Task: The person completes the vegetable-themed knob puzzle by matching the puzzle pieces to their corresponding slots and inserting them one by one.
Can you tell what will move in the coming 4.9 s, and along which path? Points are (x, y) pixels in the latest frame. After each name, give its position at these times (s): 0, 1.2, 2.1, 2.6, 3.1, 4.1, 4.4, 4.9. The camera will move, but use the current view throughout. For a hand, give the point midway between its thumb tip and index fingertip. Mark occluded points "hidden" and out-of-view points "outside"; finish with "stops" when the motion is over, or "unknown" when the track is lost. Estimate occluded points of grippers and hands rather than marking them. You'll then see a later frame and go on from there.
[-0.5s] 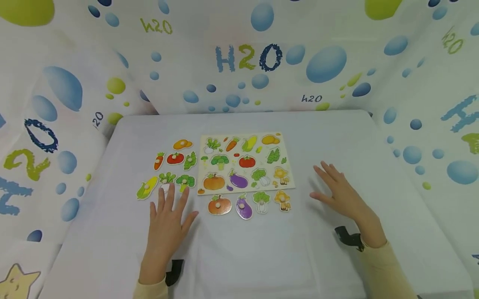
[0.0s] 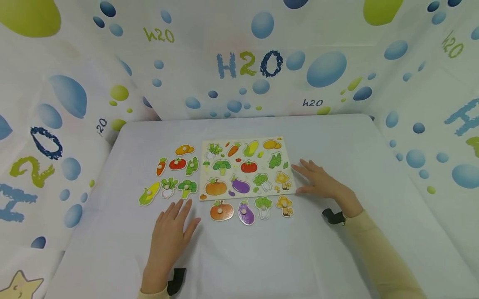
orange pumpkin puzzle piece: (222, 212) (222, 212) (222, 212) (224, 210) (220, 205) (218, 186) stops
left hand: (190, 211) (194, 212) (217, 210) (218, 211) (213, 206) (211, 187) stops

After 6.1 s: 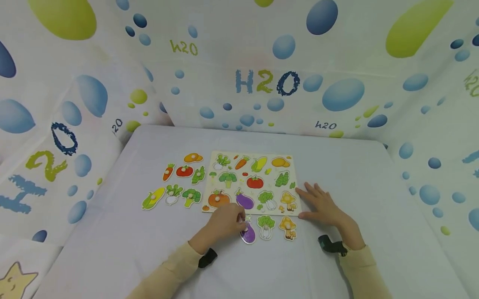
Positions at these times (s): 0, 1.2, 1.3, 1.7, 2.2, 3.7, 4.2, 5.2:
purple eggplant puzzle piece: (248, 232) (249, 232) (249, 231) (246, 206) (245, 200) (246, 201) (247, 202) (241, 197)
left hand: (239, 222) (240, 229) (240, 228) (236, 208) (236, 201) (237, 201) (239, 202) (259, 229)

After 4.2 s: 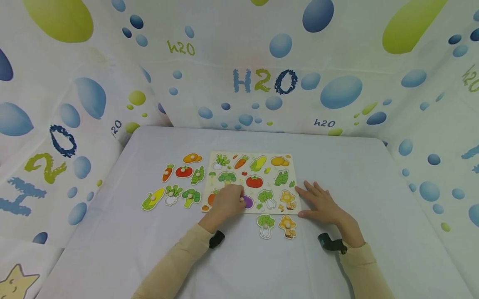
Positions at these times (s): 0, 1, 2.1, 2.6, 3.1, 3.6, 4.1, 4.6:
green and white cabbage puzzle piece: (266, 225) (268, 225) (269, 200) stops
left hand: (239, 201) (259, 228) (258, 204) (260, 202) stops

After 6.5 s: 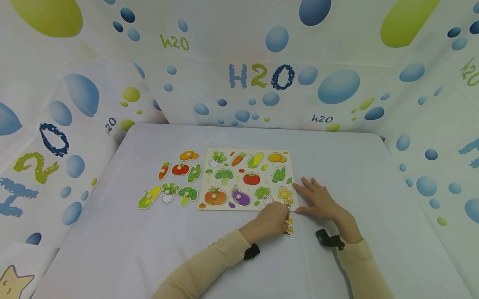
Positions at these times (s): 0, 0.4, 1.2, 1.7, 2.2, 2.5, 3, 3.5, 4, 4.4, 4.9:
yellow mushroom puzzle piece: (289, 224) (289, 224) (288, 199) (289, 198) (289, 198) (290, 198) (289, 198) (290, 198) (289, 197) stops
left hand: (280, 223) (280, 223) (280, 197) (280, 195) (280, 196) (281, 195) (280, 196) (280, 196) (280, 197) (270, 192) (221, 181)

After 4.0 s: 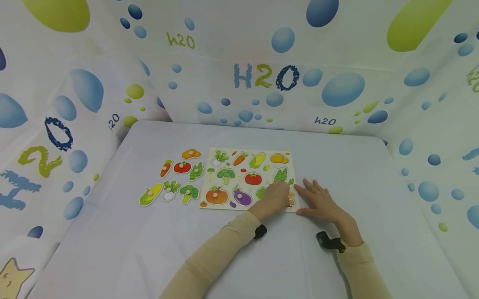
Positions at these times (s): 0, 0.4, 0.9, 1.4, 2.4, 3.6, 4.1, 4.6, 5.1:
green broccoli puzzle piece: (189, 193) (189, 193) (189, 193) (189, 193) (191, 192) (211, 175) (226, 174) stops
left hand: (281, 198) (272, 192) (223, 180) (190, 183) (183, 193) (201, 176) (216, 175) stops

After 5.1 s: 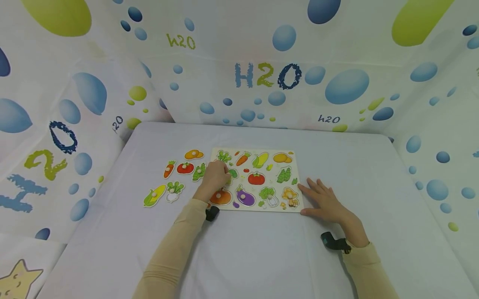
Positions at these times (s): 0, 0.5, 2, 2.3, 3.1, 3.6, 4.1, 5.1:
yellow corn puzzle piece: (155, 196) (155, 196) (155, 196) (156, 193) (157, 194) (160, 186) (199, 170) (259, 159)
left hand: (222, 175) (223, 174) (149, 193) (150, 195) (149, 195) (154, 188) (192, 170) (249, 155)

